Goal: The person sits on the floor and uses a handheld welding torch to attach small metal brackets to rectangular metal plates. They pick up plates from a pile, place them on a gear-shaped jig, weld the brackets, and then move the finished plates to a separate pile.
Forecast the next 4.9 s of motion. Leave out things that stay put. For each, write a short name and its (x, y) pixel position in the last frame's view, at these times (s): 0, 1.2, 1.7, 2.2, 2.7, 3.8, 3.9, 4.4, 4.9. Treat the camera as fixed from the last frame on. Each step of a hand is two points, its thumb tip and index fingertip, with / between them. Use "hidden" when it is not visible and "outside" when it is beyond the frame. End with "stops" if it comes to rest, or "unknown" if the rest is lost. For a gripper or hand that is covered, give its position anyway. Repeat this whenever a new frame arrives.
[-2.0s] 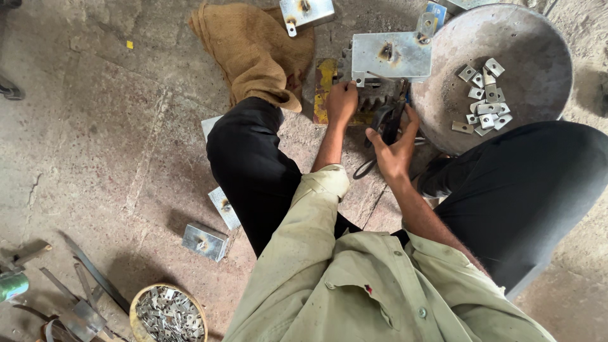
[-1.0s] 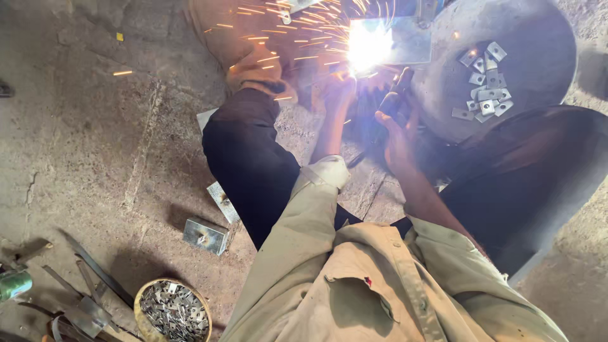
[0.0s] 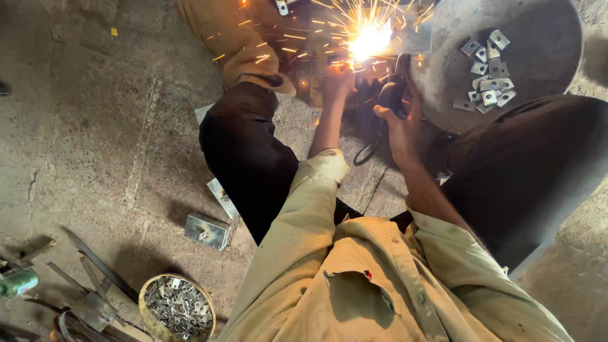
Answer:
black welding electrode holder: (391, 93) (460, 84) (464, 84) (451, 98) (417, 79) (408, 83) stops
rectangular metal plate: (391, 33) (388, 30) (372, 48) (380, 49) (358, 22) (361, 19) (361, 20) (362, 19) (370, 19)
small metal bracket: (355, 63) (347, 59) (377, 85) (398, 82) (391, 48) hidden hidden hidden hidden
left hand: (351, 71)/(349, 71) outside (332, 73)/(339, 72) (344, 71)/(353, 67) (341, 61)/(339, 55) (359, 57)/(359, 49) (359, 57)/(360, 49) (358, 58)/(358, 52) (355, 62)/(353, 55)
right hand: (377, 111)/(408, 80) (457, 89)/(484, 75) (456, 90)/(485, 77) (452, 91)/(475, 83) (394, 100)/(437, 68) (390, 106)/(420, 70) (391, 104)/(416, 69) (389, 106)/(414, 72) (392, 104)/(425, 71)

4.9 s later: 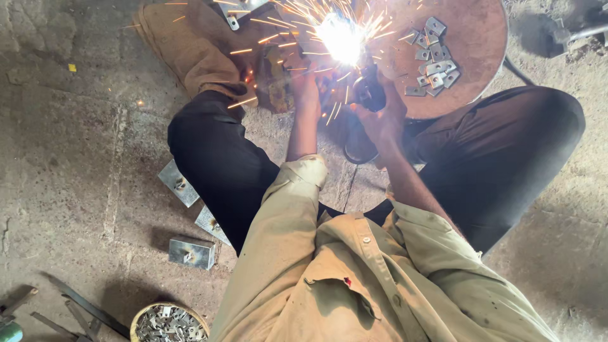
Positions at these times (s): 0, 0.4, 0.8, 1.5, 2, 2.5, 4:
black welding electrode holder: (369, 87) (415, 72) (415, 70) (416, 90) (403, 104) (388, 95) (450, 95)
rectangular metal plate: (321, 27) (311, 29) (313, 23) outside hidden hidden hidden
rectangular metal plate: hidden hidden hidden hidden (214, 146) (214, 146) (52, 27)
left hand: (315, 68)/(313, 62) (312, 68)/(311, 61) (319, 58)/(319, 49) outside (228, 218)/(230, 219) (234, 181)/(200, 180) (116, 82)/(101, 81)
right hand: (355, 106)/(380, 71) (388, 84)/(432, 63) (393, 81)/(434, 63) (399, 95)/(438, 77) (397, 107)/(419, 85) (382, 98)/(413, 71) (446, 99)/(475, 85)

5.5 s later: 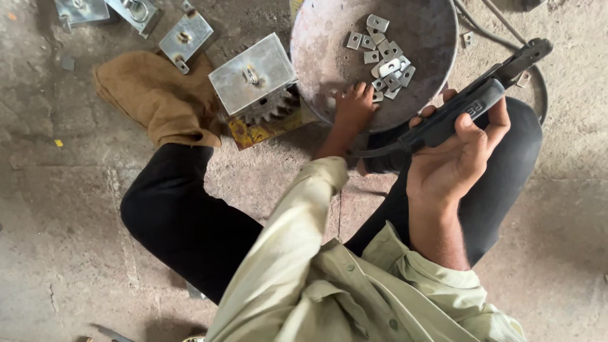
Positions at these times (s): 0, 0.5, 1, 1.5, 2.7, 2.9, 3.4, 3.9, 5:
black welding electrode holder: (465, 103) (451, 119) (347, 145) (295, 140) (275, 140) (277, 139) (279, 139) (282, 136) (281, 133)
small metal bracket: hidden (347, 119) (238, 121) (256, 111) (244, 120) (247, 118) (253, 110) (259, 108) (259, 106)
left hand: (376, 107)/(369, 91) (349, 125)/(347, 119) (231, 125)/(233, 120) (260, 120)/(262, 121) (244, 125)/(253, 137) (245, 123)/(250, 130) (251, 120)/(257, 125) (253, 119)/(256, 119) (255, 114)/(256, 114)
right hand: (467, 120)/(499, 91) (443, 137)/(475, 105) (337, 156)/(364, 129) (288, 164)/(306, 132) (265, 163)/(284, 125) (267, 163)/(285, 126) (272, 159)/(284, 127) (277, 155)/(292, 121) (275, 154)/(287, 117)

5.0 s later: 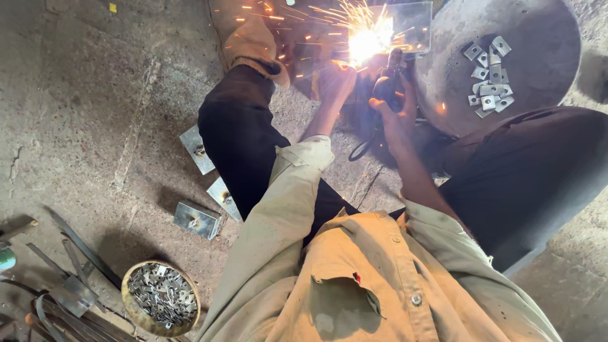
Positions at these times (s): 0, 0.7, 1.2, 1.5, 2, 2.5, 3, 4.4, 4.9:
black welding electrode holder: (388, 85) (446, 95) (473, 86) (483, 84) (414, 84) (394, 90) (397, 88) (469, 66) outside
rectangular metal plate: (391, 28) (389, 32) (360, 51) (368, 46) (347, 25) (346, 20) (351, 24) (345, 26) (371, 30)
small metal bracket: (355, 61) (349, 66) (380, 83) (377, 55) hidden hidden hidden hidden outside
left hand: (349, 66)/(346, 68) (349, 17)/(334, 3) (330, 69)/(338, 72) (345, 59)/(349, 56) (337, 53)/(339, 48) (346, 55)/(345, 51) (346, 59)/(344, 54) (341, 53)/(342, 51) (408, 55)/(403, 61)
right hand: (373, 102)/(398, 74) (466, 90)/(444, 90) (490, 83)/(490, 69) (482, 84)/(513, 67) (385, 103)/(426, 69) (375, 108)/(409, 72) (376, 110)/(406, 71) (446, 80)/(488, 63) outside

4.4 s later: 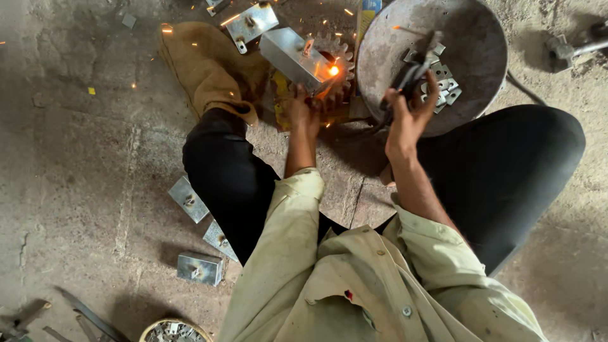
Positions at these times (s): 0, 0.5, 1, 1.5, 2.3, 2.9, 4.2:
black welding electrode holder: (409, 79) (590, 79) outside outside (387, 95) (328, 106) (334, 117)
rectangular metal plate: (298, 59) (322, 59) stops
small metal bracket: hidden hidden hidden (429, 91) (291, 93) (299, 95) (304, 94)
left hand: (300, 83)/(301, 81) (358, 75)/(356, 81) (444, 105)/(449, 89) (426, 100)/(428, 94) (291, 98)/(294, 97) (296, 97)/(299, 104) (303, 95)/(300, 99)
right hand: (391, 95)/(425, 72) (590, 92)/(602, 67) outside outside (381, 103)/(404, 84) (313, 131)/(337, 101) (319, 132)/(331, 109)

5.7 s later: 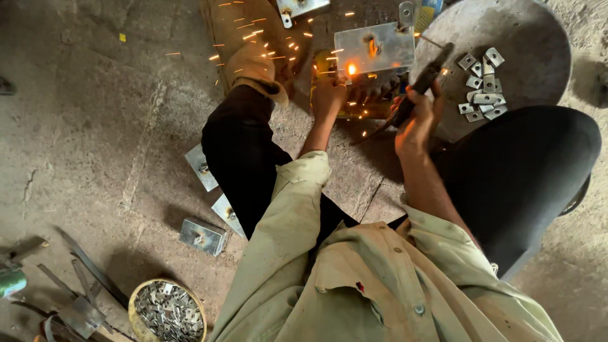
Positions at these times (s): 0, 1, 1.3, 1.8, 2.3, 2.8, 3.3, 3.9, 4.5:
black welding electrode holder: (421, 85) (456, 91) (446, 99) (410, 88) (399, 89) (400, 96) (395, 95) (398, 99) (423, 74)
rectangular metal plate: (374, 48) (360, 61) (360, 56) (346, 37) (348, 33) (351, 38) (350, 34) (353, 40) (339, 28)
small metal bracket: (406, 13) (332, 33) (350, 13) (310, 16) (315, 11) (318, 12) (318, 11) hidden hidden
small metal bracket: (345, 79) (387, 86) (382, 88) hidden hidden hidden hidden hidden hidden
left hand: (342, 78)/(340, 84) (341, 84)/(347, 83) (340, 73)/(346, 68) (331, 65)/(336, 64) (336, 64)/(341, 65) (342, 64)/(344, 68) (340, 63)/(345, 70) (340, 66)/(342, 67) (349, 63)/(345, 53)
right hand: (414, 97)/(430, 78) (455, 94)/(465, 87) (444, 98)/(465, 87) (385, 106)/(418, 76) (379, 111)/(409, 76) (380, 112)/(406, 79) (376, 112)/(404, 78) (381, 112)/(408, 84) (399, 90)/(437, 72)

